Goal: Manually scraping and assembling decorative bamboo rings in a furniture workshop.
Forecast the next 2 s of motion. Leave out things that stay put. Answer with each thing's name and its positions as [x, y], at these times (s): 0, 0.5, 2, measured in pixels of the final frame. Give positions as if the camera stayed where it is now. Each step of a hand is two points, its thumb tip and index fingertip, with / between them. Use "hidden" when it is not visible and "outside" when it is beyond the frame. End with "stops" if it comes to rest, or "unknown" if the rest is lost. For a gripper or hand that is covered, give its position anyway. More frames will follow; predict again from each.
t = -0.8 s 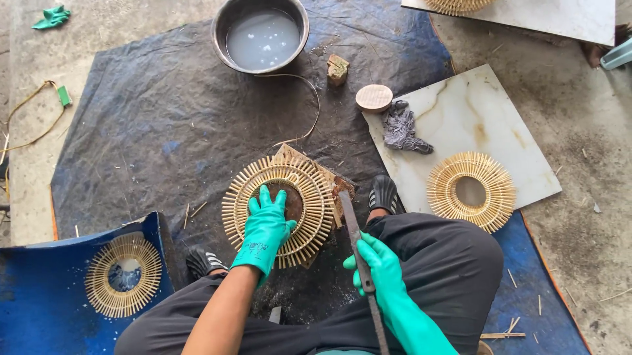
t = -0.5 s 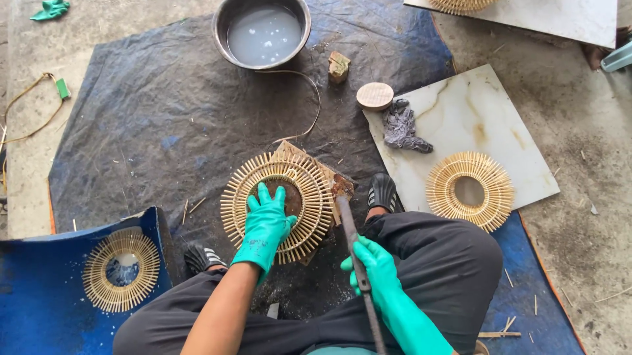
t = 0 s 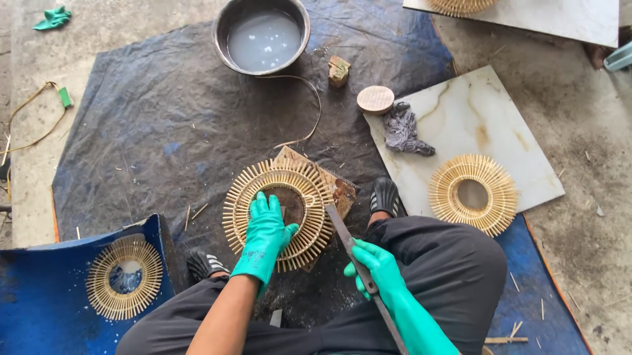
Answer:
long metal scraping knife: [366, 278] [368, 275] [371, 253]
right hand: [358, 248]/[353, 239] [356, 247]/[351, 236] [331, 249]/[324, 231]

